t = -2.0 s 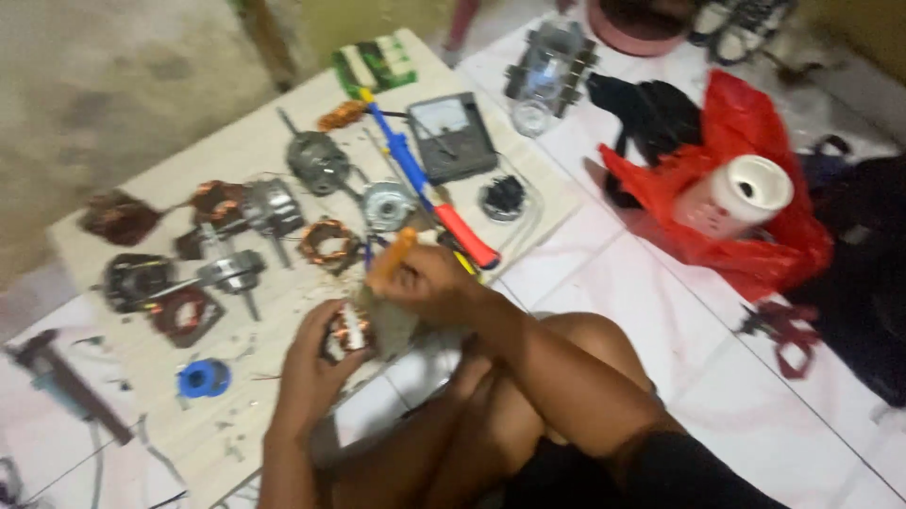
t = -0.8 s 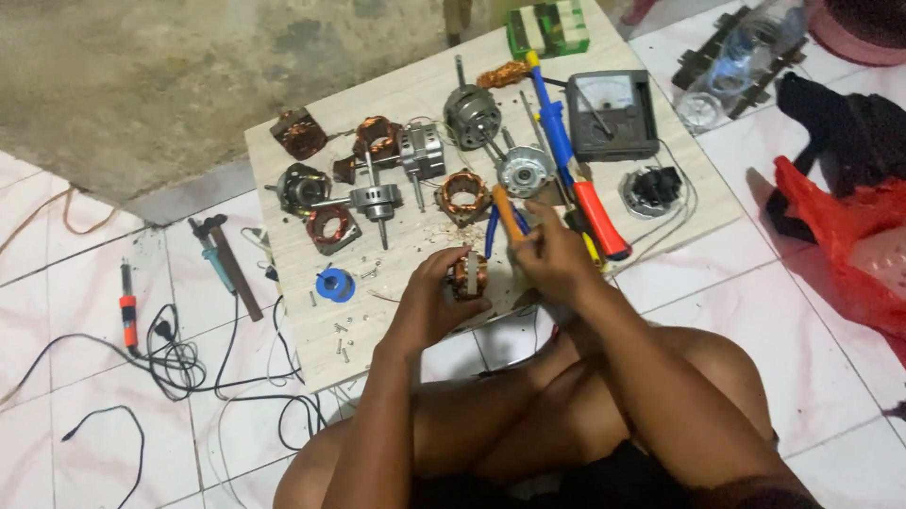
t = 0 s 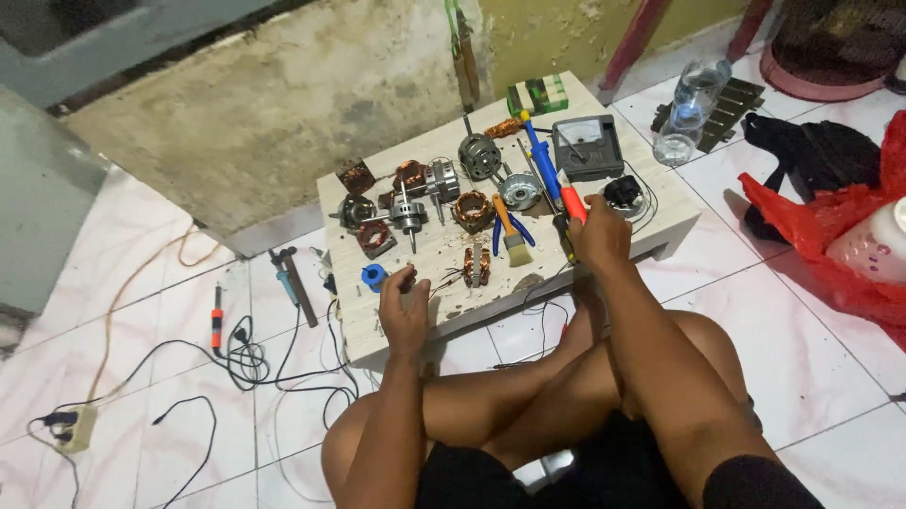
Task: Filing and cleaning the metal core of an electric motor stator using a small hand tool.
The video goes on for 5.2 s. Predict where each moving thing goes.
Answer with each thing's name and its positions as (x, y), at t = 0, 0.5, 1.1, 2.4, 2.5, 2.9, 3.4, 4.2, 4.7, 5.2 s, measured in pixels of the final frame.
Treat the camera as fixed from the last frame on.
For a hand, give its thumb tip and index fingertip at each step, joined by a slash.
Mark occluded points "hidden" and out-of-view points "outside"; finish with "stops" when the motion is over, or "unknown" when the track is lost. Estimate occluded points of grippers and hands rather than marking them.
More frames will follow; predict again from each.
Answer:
copper-wound motor stator: (477, 266) (477, 266) (477, 266) (421, 289) stops
red-handled hand tool: (573, 202) (584, 108) (512, 213) (427, 296) (437, 280) (432, 294) (435, 278) (427, 297) (438, 291) (448, 286)
left hand: (428, 280)/(413, 267) (420, 198)/(405, 185) (459, 252)/(432, 221) (428, 315)/(422, 270) (425, 317)/(420, 273) (422, 319)/(418, 275) (428, 319)/(423, 274) (431, 315)/(421, 273) stops
right hand: (577, 221)/(588, 202) (580, 131)/(592, 108) (503, 223)/(502, 202) (424, 300)/(421, 289) (432, 291)/(432, 279) (431, 299)/(429, 289) (432, 293)/(434, 283) (429, 305)/(427, 294) (447, 288)/(445, 277) (451, 292)/(448, 284)

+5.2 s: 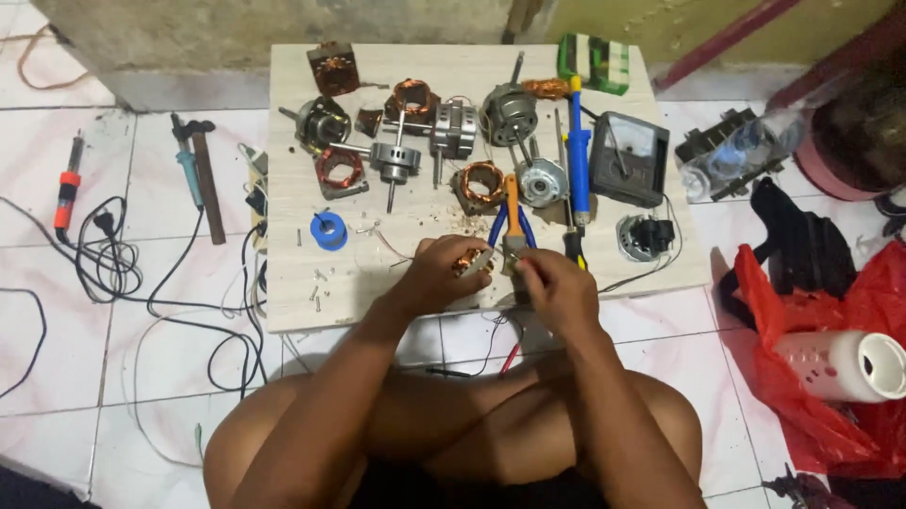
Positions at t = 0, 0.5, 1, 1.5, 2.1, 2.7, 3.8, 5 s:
red-handled hand tool: (517, 260) (509, 277) (516, 270) (513, 271) (517, 278) (521, 267) (523, 279) (525, 271)
left hand: (493, 280)/(486, 246) (496, 283)/(493, 249) (498, 286)/(497, 250) stops
right hand: (522, 267)/(521, 258) (507, 281)/(505, 273) (510, 270)/(510, 261) (506, 274)/(505, 267) (509, 277)/(509, 272) (513, 271)/(517, 265) (506, 278)/(509, 271) (517, 271)/(517, 264)

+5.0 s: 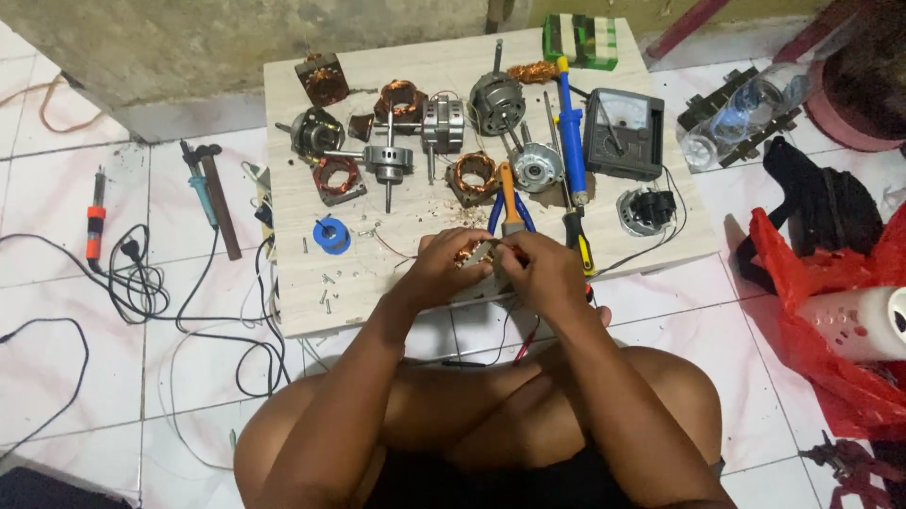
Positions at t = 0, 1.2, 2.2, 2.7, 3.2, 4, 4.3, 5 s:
copper-wound motor stator: (473, 253) (468, 248) (468, 251) (451, 256) (462, 250) (467, 251) stops
red-handled hand tool: (511, 250) (528, 254) (516, 259) (501, 271) (499, 253) (490, 264) (495, 260) (504, 253)
left hand: (494, 275)/(490, 236) (488, 269)/(486, 221) (461, 278)/(462, 246) (467, 295)/(469, 231) (485, 282)/(476, 221) (481, 274)/(475, 229) (486, 279)/(478, 229) (489, 275)/(483, 229)
right hand: (503, 251)/(504, 245) (507, 251)/(511, 244) (483, 268)/(492, 248) (469, 281)/(472, 257) (485, 254)/(488, 249) (471, 260)/(472, 256) (476, 257)/(477, 251) (483, 249)/(483, 243)

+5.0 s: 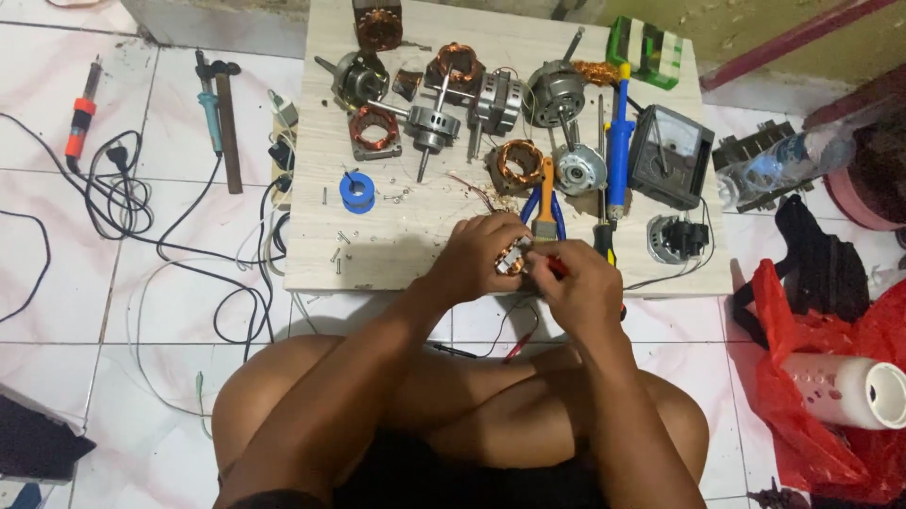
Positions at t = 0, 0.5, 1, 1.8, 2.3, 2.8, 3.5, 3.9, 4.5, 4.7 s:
red-handled hand tool: (555, 264) (553, 271) (565, 267) (557, 274) (577, 263) (557, 275) (570, 269) (570, 265) (568, 262) (559, 269)
right hand: (534, 256)/(535, 250) (528, 262)/(537, 259) (540, 261)/(546, 257) (533, 271)/(542, 266) (550, 260)/(560, 254) (531, 273)/(543, 269) (542, 263)/(555, 258) (543, 259)/(552, 255) (546, 256)/(556, 255) (534, 267)/(544, 263)

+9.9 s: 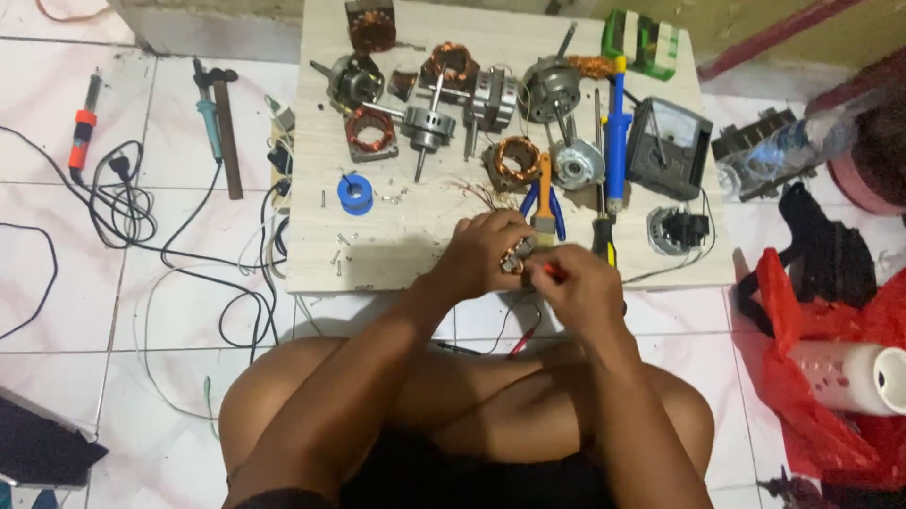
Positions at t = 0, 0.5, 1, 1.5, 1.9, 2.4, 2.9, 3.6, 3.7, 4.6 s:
right hand: (526, 268)/(538, 263) (540, 263)/(554, 258) (533, 264)/(547, 259) (531, 271)/(543, 264) (531, 267)/(547, 265) (540, 264)/(553, 259) (535, 262)/(548, 257) (542, 255)/(554, 251) (533, 268)/(545, 264) (544, 264)/(555, 261)

